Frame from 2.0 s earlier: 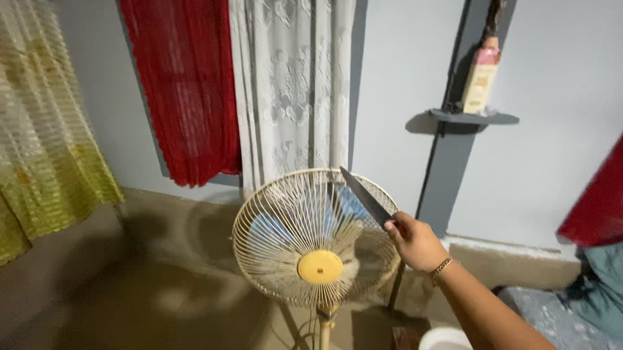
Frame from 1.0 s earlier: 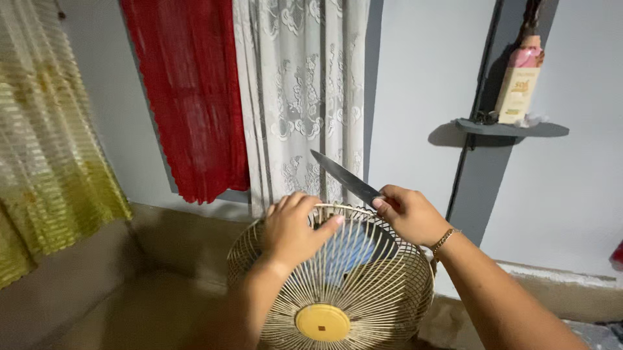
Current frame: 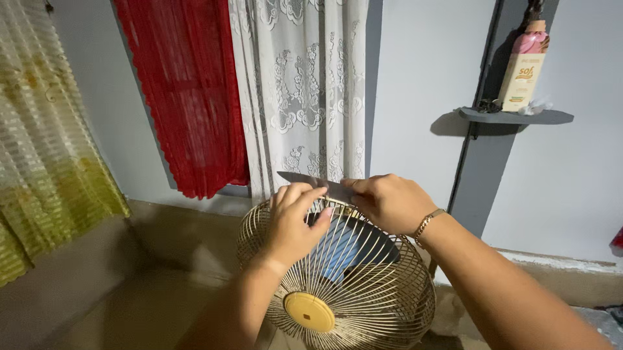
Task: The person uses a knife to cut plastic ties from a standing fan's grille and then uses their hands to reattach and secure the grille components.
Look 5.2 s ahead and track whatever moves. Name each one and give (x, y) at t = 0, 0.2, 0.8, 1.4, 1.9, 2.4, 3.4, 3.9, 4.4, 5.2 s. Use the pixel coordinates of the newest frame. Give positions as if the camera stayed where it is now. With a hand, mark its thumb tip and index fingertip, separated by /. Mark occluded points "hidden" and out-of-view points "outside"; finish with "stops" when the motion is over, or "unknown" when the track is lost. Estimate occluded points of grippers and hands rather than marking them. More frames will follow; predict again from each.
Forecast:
knife with orange handle: (337, 192) (338, 193) (339, 190) (332, 211) (318, 215) (314, 218) (319, 221) (301, 206) (302, 209) (330, 207)
cream standing fan with blue blades: (334, 277) (334, 278) (326, 277) (314, 276) (310, 279) (311, 278) (311, 276) (312, 274) (314, 277) (312, 271)
left hand: (329, 212)/(324, 192) (330, 213)/(329, 198) (308, 213)/(308, 204) (280, 198)/(283, 193) (295, 211)/(276, 195) (286, 208)/(278, 198) (280, 205)/(280, 204) (283, 206)/(281, 204) (285, 208)/(282, 204) (285, 186)/(280, 202)
right hand: (355, 201)/(348, 189) (356, 203)/(355, 200) (352, 202)/(346, 186) (330, 216)/(325, 192) (325, 222)/(307, 191) (316, 223)/(295, 203) (321, 229)/(300, 208) (308, 215)/(294, 188) (312, 216)/(295, 193) (329, 212)/(326, 194)

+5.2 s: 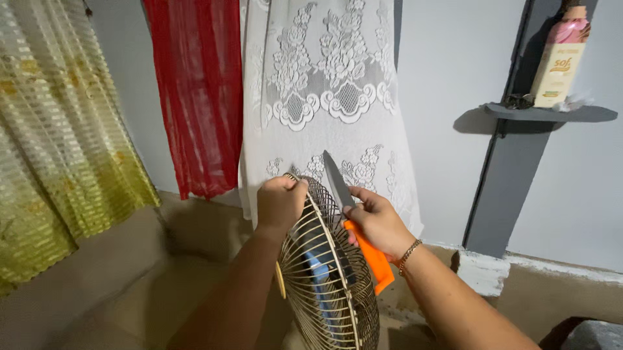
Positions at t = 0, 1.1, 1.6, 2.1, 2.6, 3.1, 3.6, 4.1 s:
knife with orange handle: (349, 206) (396, 276) (399, 292) (425, 294) (457, 311) (400, 299) (395, 296) (393, 300)
cream standing fan with blue blades: (327, 270) (329, 262) (334, 267) (358, 280) (368, 278) (360, 274) (352, 271) (355, 266)
left hand: (304, 183)/(298, 198) (367, 296)/(369, 285) (374, 305)/(377, 294) (386, 311)/(375, 296) (390, 310)/(381, 288) (381, 308)/(377, 289) (382, 306)/(379, 287) (373, 295)/(368, 286)
right hand: (347, 211)/(345, 192) (394, 280)/(394, 249) (383, 294)/(387, 287) (407, 305)/(412, 294) (436, 326)/(442, 315) (406, 312)/(404, 317) (399, 307)/(404, 311) (397, 312)/(398, 310)

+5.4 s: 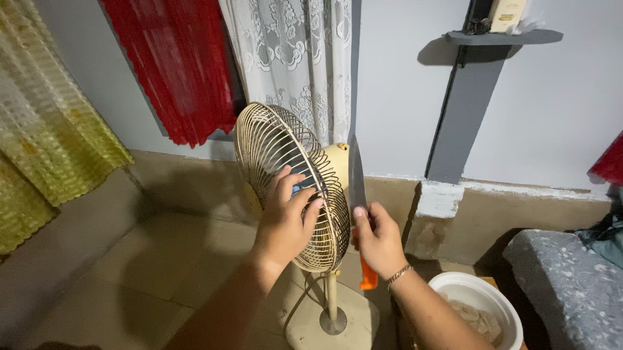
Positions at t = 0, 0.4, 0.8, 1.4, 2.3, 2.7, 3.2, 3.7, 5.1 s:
knife with orange handle: (359, 204) (369, 246) (371, 303) (371, 312) (373, 305) (367, 264) (376, 210) (380, 215) (360, 240)
cream standing fan with blue blades: (297, 185) (298, 192) (299, 190) (300, 187) (308, 179) (310, 172) (318, 165) (316, 164) (327, 163)
left hand: (322, 203)/(313, 189) (320, 237)/(290, 207) (327, 291)/(317, 271) (315, 264)/(308, 257) (317, 236)/(312, 241) (319, 227)/(316, 230) (321, 223)/(316, 226) (335, 251)/(340, 210) (342, 232)/(348, 216)
right hand: (356, 210)/(355, 217) (363, 257)/(368, 264) (368, 313)/(372, 317) (372, 323)/(379, 326) (370, 313)/(379, 313) (357, 271)/(364, 278) (358, 211)/(367, 214) (366, 217)/(369, 217) (353, 246)/(350, 243)

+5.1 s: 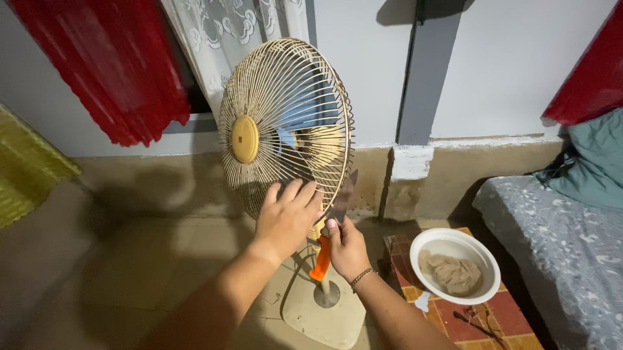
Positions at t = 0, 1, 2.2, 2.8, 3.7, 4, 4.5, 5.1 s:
knife with orange handle: (336, 216) (343, 206) (328, 232) (352, 231) (379, 180) (382, 177) (235, 146) (156, 170)
cream standing fan with blue blades: (289, 138) (291, 137) (290, 141) (284, 142) (291, 147) (290, 150) (265, 143) (261, 141)
left hand: (315, 210)/(319, 192) (320, 208)/(324, 192) (325, 213)/(327, 200) (309, 214)/(313, 201) (340, 223)/(330, 193) (221, 180)/(186, 158) (208, 170)/(187, 149) (156, 165)/(169, 161)
right hand: (329, 223)/(326, 220) (338, 208)/(335, 211) (320, 234)/(324, 234) (346, 237)/(344, 238) (361, 186)/(378, 179) (368, 178)/(382, 180) (228, 154)/(235, 164) (158, 211)/(153, 165)

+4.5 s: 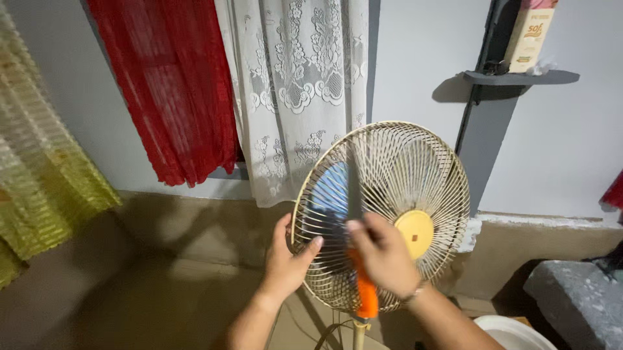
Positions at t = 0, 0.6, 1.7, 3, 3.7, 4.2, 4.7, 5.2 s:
knife with orange handle: (355, 220) (274, 236) (276, 221) (324, 218) (331, 219) (333, 227) (336, 233) (338, 219)
left hand: (319, 240)/(294, 214) (269, 229)/(277, 225) (272, 219)/(279, 228) (323, 228)/(322, 225) (330, 228)/(325, 232) (334, 238)/(329, 242) (339, 242)/(333, 247) (340, 230)/(332, 234)
right hand: (349, 227)/(350, 238) (281, 283)/(281, 233) (287, 263)/(285, 260) (353, 197)/(342, 187) (366, 193)/(354, 181) (376, 206)/(390, 205) (380, 206)/(387, 203) (377, 201)/(387, 210)

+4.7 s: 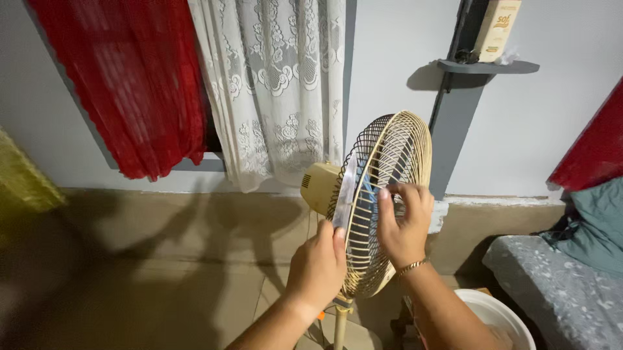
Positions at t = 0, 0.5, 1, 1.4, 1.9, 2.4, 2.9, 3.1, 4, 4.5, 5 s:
knife with orange handle: (339, 224) (340, 208) (341, 207) (347, 204) (347, 218) (317, 223) (345, 234) (362, 234) (396, 245) (396, 251) (389, 346)
cream standing fan with blue blades: (376, 202) (380, 199) (384, 205) (398, 206) (392, 204) (376, 201) (381, 201) (381, 201) (391, 209) (385, 208) (379, 207)
left hand: (343, 233)/(336, 238) (343, 220)/(333, 224) (341, 217)/(335, 218) (349, 217)/(340, 219) (350, 233)/(344, 234) (319, 229)/(316, 235) (345, 243)/(352, 245) (367, 251)/(365, 242) (362, 215)/(357, 211) (355, 227)/(342, 207) (349, 282)/(331, 250)
right hand: (383, 193)/(390, 190) (380, 188)/(390, 197) (379, 188)/(389, 197) (386, 188)/(395, 195) (383, 190)/(394, 197) (378, 187)/(388, 188) (344, 259)/(347, 232) (366, 259)/(367, 238) (396, 255)/(396, 234) (397, 264)/(396, 244) outside/(382, 339)

